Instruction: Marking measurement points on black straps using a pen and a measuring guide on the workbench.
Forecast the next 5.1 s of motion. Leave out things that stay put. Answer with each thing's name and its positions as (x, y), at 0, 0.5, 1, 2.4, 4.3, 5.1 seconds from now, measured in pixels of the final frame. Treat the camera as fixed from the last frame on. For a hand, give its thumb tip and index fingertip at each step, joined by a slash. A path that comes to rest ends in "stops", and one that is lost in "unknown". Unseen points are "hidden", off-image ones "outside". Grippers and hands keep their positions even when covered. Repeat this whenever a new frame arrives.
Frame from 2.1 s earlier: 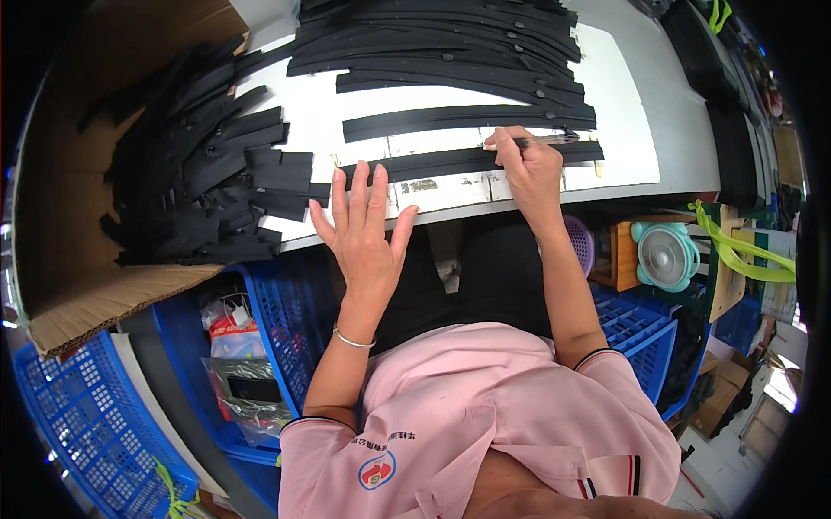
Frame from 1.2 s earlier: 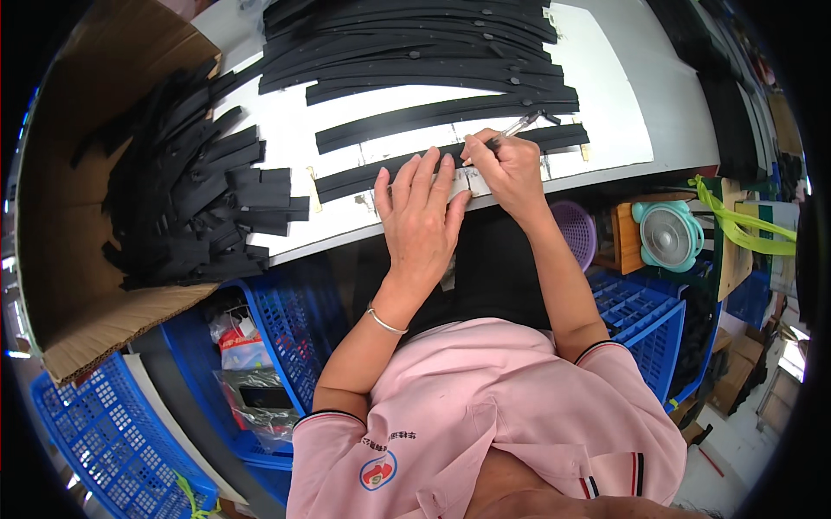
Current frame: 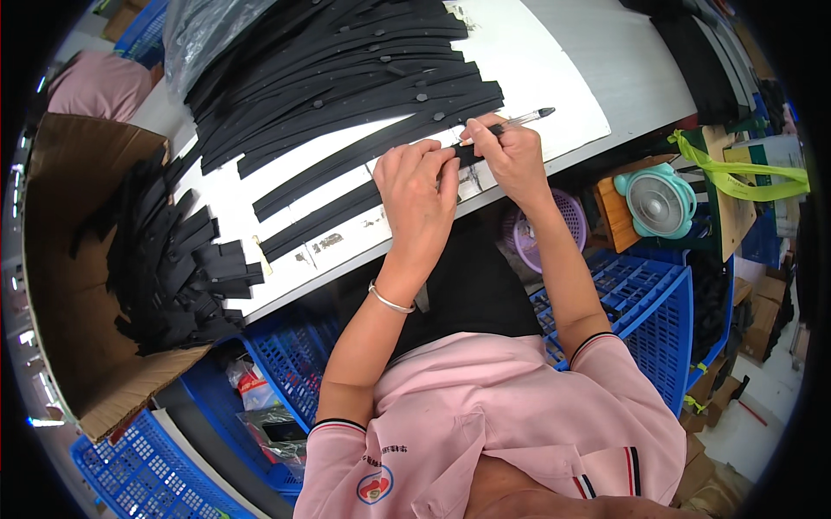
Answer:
pen with black grip: (506, 125) (503, 127) (528, 135) (610, 503) (351, 176) (337, 185)
black zipper strap: (374, 193) (374, 193) (366, 199) (360, 135) stops
black zipper strap: hidden hidden hidden (236, 259) (366, 199) (366, 199)
right hand: (470, 124)/(466, 140) (471, 133)/(470, 148) (488, 137)/(482, 150) outside (313, 206)/(315, 202) (314, 215)/(322, 217)

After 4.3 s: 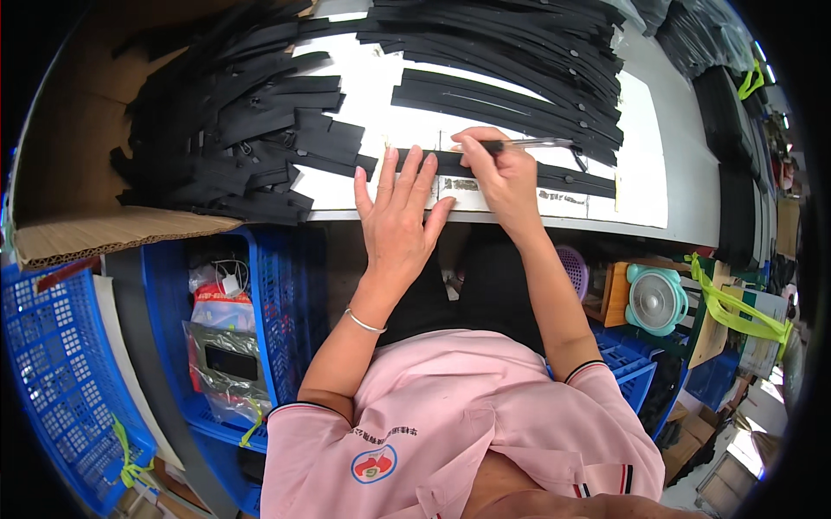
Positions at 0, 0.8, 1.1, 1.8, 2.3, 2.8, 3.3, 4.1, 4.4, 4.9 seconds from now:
pen with black grip: (513, 144) (485, 143) (477, 149) (560, 157) (556, 155) (553, 160) (631, 172) (609, 169) stops
left hand: (444, 201)/(432, 159) (445, 200)/(426, 159) (444, 200)/(427, 160) (437, 201)/(423, 159) (505, 186)/(508, 164) (503, 179)/(504, 170) (499, 179)/(499, 172) (563, 185)/(562, 179) stops
right hand: (463, 146)/(459, 145) (448, 155)/(446, 161) (445, 161)/(444, 167) (531, 151)/(523, 157) (527, 151)/(523, 156) (527, 163)/(523, 171) (604, 162)/(592, 167) (588, 163)/(579, 169) (586, 164)/(580, 170) (581, 174)/(578, 180)

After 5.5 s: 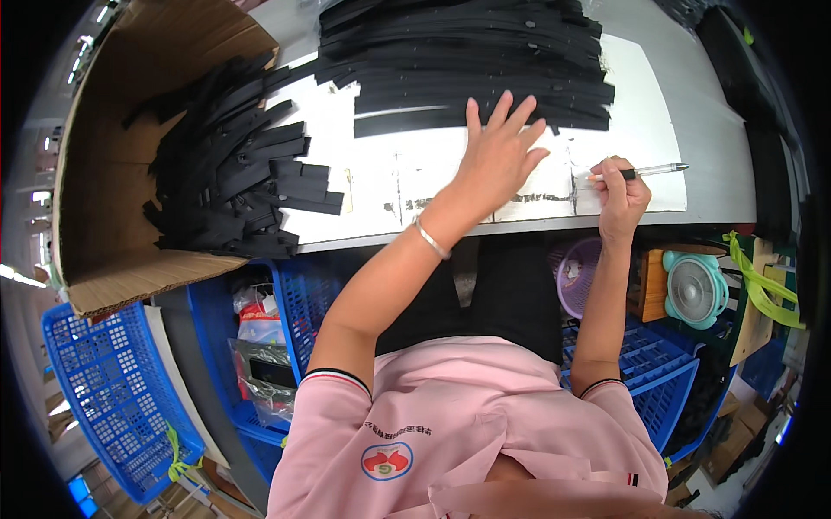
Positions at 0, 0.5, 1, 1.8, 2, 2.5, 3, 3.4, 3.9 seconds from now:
pen with black grip: (639, 173) (640, 171) (632, 166) (620, 148) (619, 145) (560, 223) (585, 234) (592, 232) (604, 234)
black zipper strap: (467, 118) (477, 133) stops
black zipper strap: hidden hidden hidden (249, 162) (245, 164) (421, 193) (483, 185) (481, 180) (476, 175)
left hand: (545, 159)/(540, 127) (325, 206)/(339, 175) (289, 189)/(292, 165) (285, 179)/(285, 170) (292, 160)/(295, 155) (503, 180)/(508, 178) (467, 207)/(468, 179) (444, 225)/(427, 184) (412, 216)/(398, 179)
right hand: (606, 162)/(594, 168) (607, 160)/(596, 163) (597, 158)/(587, 162) (591, 142)/(579, 152) (590, 142)/(579, 151) (560, 182)/(568, 164) (583, 200)/(597, 176) (594, 199)/(605, 176) (597, 193)/(604, 174)

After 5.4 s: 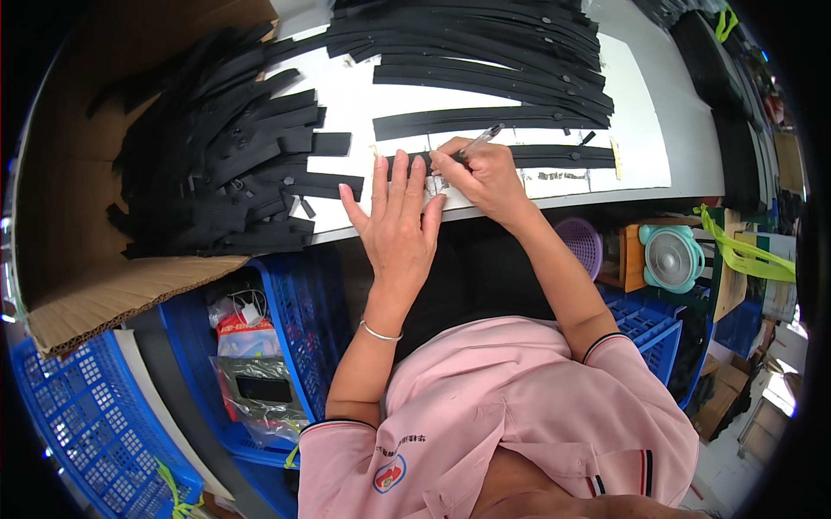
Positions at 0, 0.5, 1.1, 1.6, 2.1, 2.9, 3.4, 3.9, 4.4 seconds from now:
pen with black grip: (470, 147) (560, 138) (550, 136) (545, 138) (630, 143) (610, 144) (600, 146) (603, 146) (628, 154)
black zipper strap: (491, 117) (491, 117) (491, 117) (491, 117) (491, 117) (491, 117) (491, 117) (491, 117) (479, 84)
black zipper strap: (513, 157) (513, 157) (513, 157) (513, 157) (513, 157) (513, 157) (513, 157) (507, 157) (483, 100)
left hand: (437, 200)/(418, 163) (429, 200)/(415, 163) (508, 209)/(500, 165) unknown
right hand: (438, 158)/(439, 164) (531, 131)/(523, 140) (523, 132)/(516, 138) (515, 142)/(515, 153) (605, 136)/(593, 147) (588, 136)/(577, 145) (582, 140)/(576, 149) (581, 148)/(574, 156) (604, 144)/(594, 149)

